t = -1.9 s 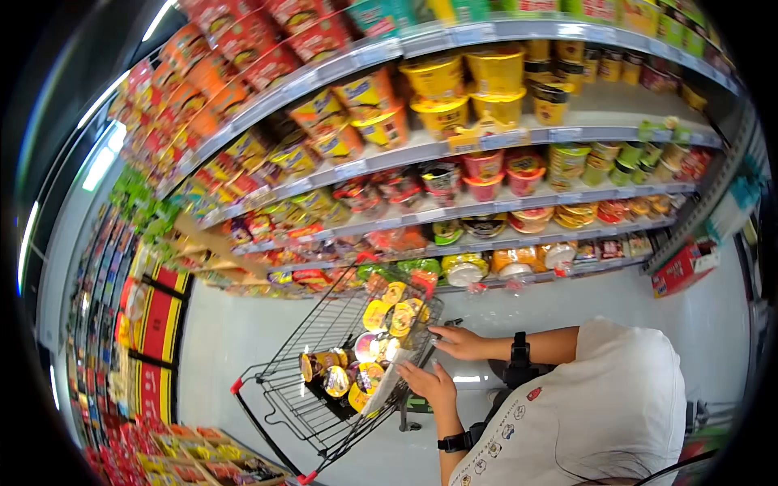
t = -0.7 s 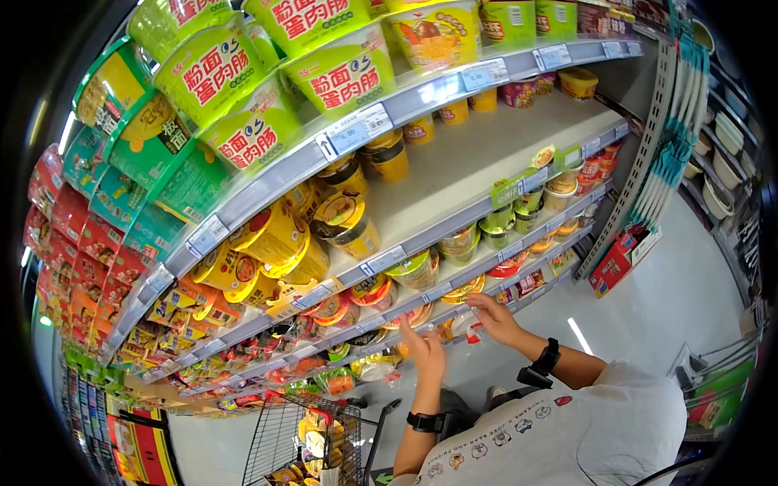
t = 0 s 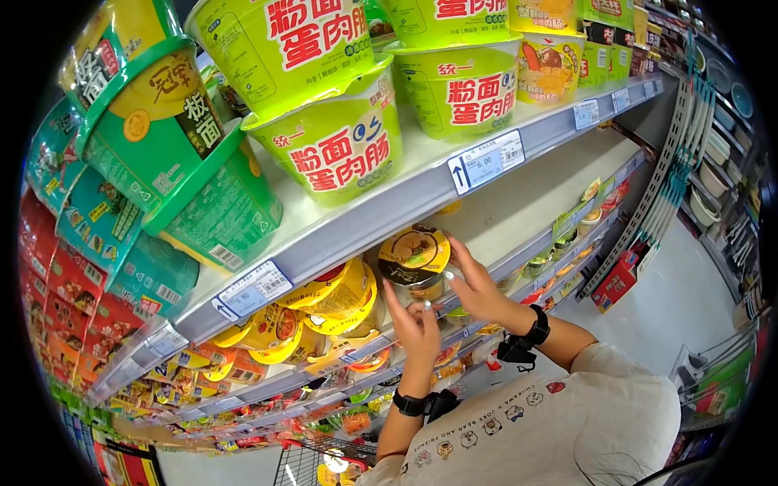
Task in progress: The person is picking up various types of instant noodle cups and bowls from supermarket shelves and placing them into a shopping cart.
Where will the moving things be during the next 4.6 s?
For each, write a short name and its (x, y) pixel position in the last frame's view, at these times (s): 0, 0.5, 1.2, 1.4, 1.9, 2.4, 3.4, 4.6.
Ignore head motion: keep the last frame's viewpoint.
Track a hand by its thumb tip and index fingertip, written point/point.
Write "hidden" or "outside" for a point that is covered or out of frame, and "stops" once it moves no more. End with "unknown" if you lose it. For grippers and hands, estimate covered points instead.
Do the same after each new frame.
yellow and black noodle cup: (416, 261) (461, 270) (521, 354) (508, 386) outside outside outside outside
left hand: (428, 307)/(385, 281) (462, 319)/(412, 293) (528, 386)/(498, 376) (518, 415)/(488, 410) outside outside outside outside
right hand: (449, 276)/(447, 238) (488, 281)/(492, 237) (547, 361)/(542, 338) (537, 380)/(528, 370) outside outside (292, 484)/(293, 482) outside

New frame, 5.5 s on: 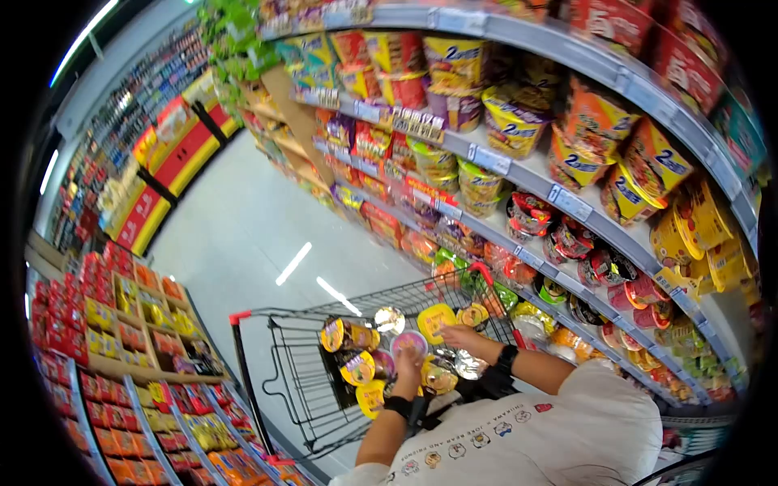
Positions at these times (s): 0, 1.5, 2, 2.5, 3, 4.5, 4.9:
yellow tomato-egg noodle bowl: (732, 261) (732, 261) (732, 261) (732, 261) (732, 261) (690, 393) (582, 451)
left hand: (406, 348)/(412, 350) (458, 433)/(468, 424) (607, 403)/(602, 396) (674, 370)/(682, 346) (715, 302)/(723, 268) (676, 430)/(677, 400) outside/(546, 475)
right hand: (445, 330)/(440, 332) (541, 419)/(532, 411) (648, 415)/(646, 403) (687, 402)/(688, 391) (725, 318)/(737, 297) (692, 408)/(684, 386) (609, 441)/(591, 426)

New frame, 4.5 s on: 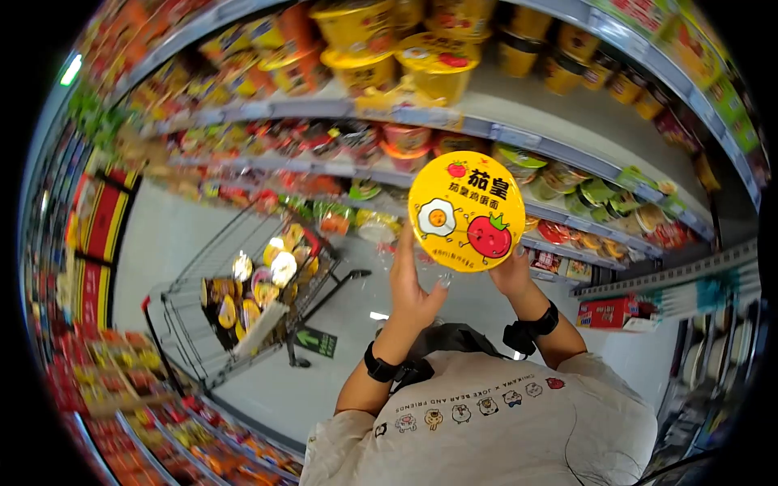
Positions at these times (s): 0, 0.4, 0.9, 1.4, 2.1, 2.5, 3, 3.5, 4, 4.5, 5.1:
wire shopping cart: (237, 298) (237, 298) (237, 298) (237, 298) (237, 298) (237, 298) (212, 301) (219, 294) (225, 297) (236, 312) (224, 324)
yellow tomato-egg noodle bowl: (466, 213) (274, 307) (213, 368) (204, 316) (233, 272) (231, 284) stops
left hand: (446, 273)/(406, 223) (275, 352)/(245, 331) (216, 385)/(197, 373) (206, 338)/(195, 328) (238, 290)/(229, 289) (242, 297)/(233, 297) (233, 322)/(219, 315) (239, 351)/(219, 342) (235, 347)/(227, 346) (253, 362)/(245, 360) (241, 360)/(221, 358)
right hand: (514, 241)/(488, 214) (319, 296)/(301, 282) (229, 370)/(227, 356) (213, 323)/(214, 306) (231, 268)/(240, 263) (244, 273)/(251, 273) (248, 278)/(251, 268) (303, 339)/(311, 322) (253, 307)/(249, 298) (259, 323)/(258, 316) (243, 317)/(237, 304)

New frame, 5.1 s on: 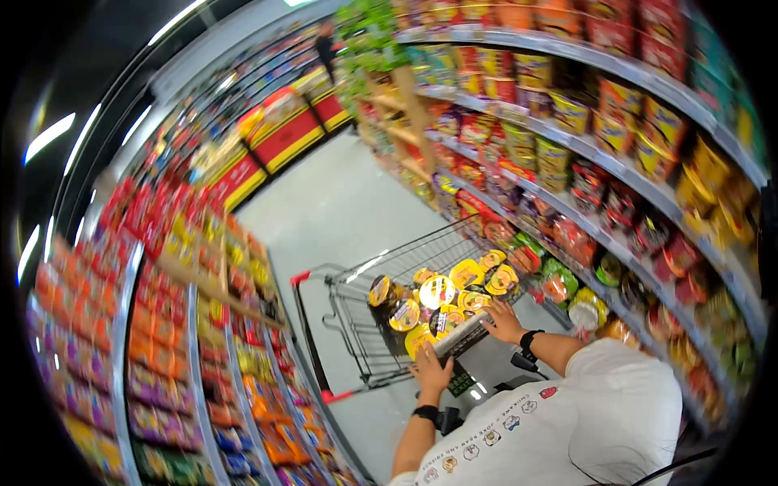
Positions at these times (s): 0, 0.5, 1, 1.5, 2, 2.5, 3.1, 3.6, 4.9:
yellow tomato-egg noodle bowl: (729, 221) (729, 221) (729, 221) (729, 221) (729, 219) (733, 228) (736, 270) (635, 273) (442, 228)
left hand: (452, 361)/(426, 345) (504, 377)/(494, 350) (599, 353)/(604, 328) (697, 273)/(701, 256) (711, 242)/(713, 210) (717, 245)/(721, 212) (717, 290)/(723, 250) (615, 326)/(606, 278) (443, 241)/(440, 242)
right hand: (486, 324)/(487, 309) (536, 391)/(537, 396) (611, 388)/(608, 391) (689, 315)/(689, 309) (735, 241)/(747, 235) (742, 239)/(747, 234) unknown

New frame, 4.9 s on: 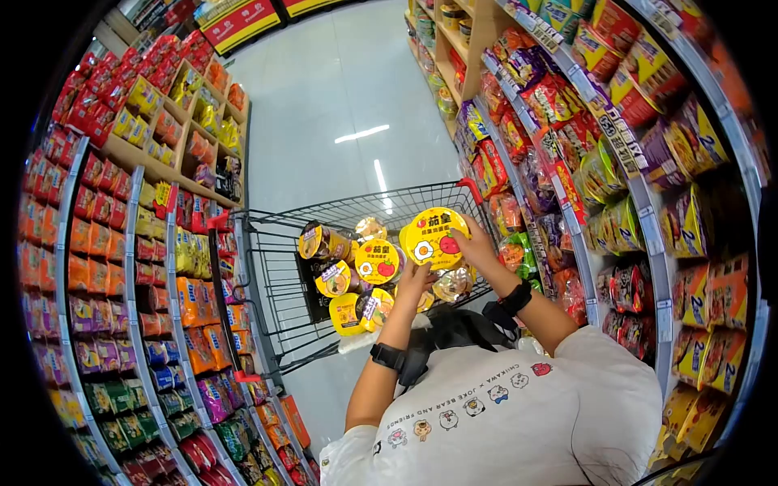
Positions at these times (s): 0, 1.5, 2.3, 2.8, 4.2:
yellow tomato-egg noodle bowl: (436, 239) (435, 265) hidden hidden hidden
left hand: (427, 264)/(424, 255) (481, 274)/(484, 275) (618, 454)/(640, 445) (651, 441)/(667, 436) outside
right hand: (454, 230)/(459, 217) (492, 320)/(497, 308) (601, 464)/(614, 464) (650, 459)/(662, 461) outside

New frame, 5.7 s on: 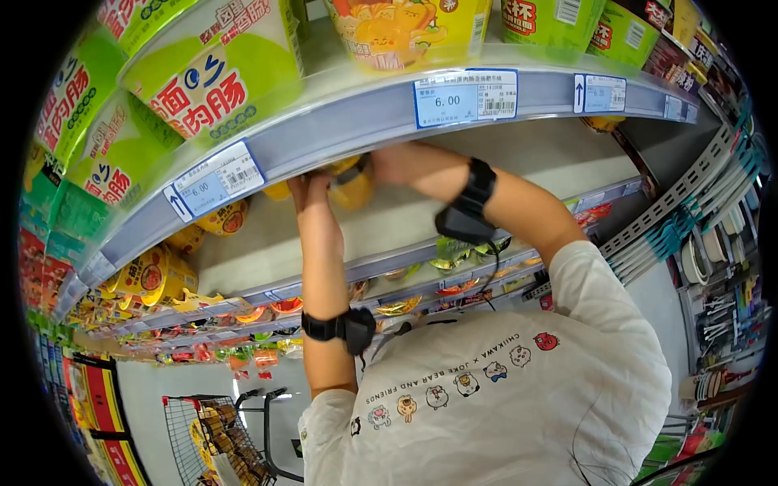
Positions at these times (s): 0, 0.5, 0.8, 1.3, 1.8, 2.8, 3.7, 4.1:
yellow and black noodle cup: (344, 168) (339, 177) (353, 180) (440, 248) (347, 379) outside (195, 461) (170, 446)
left hand: (319, 168)/(291, 151) (349, 196)/(307, 163) (374, 202)/(326, 173) (495, 278)/(463, 243) (386, 426)/(319, 411) outside (190, 473)/(192, 473) (168, 457)/(168, 453)
right hand: (348, 117)/(328, 128) (378, 130)/(357, 136) (406, 143)/(377, 135) (487, 251)/(467, 211) (386, 396)/(355, 356) outside (199, 466)/(191, 456) (171, 455)/(165, 440)

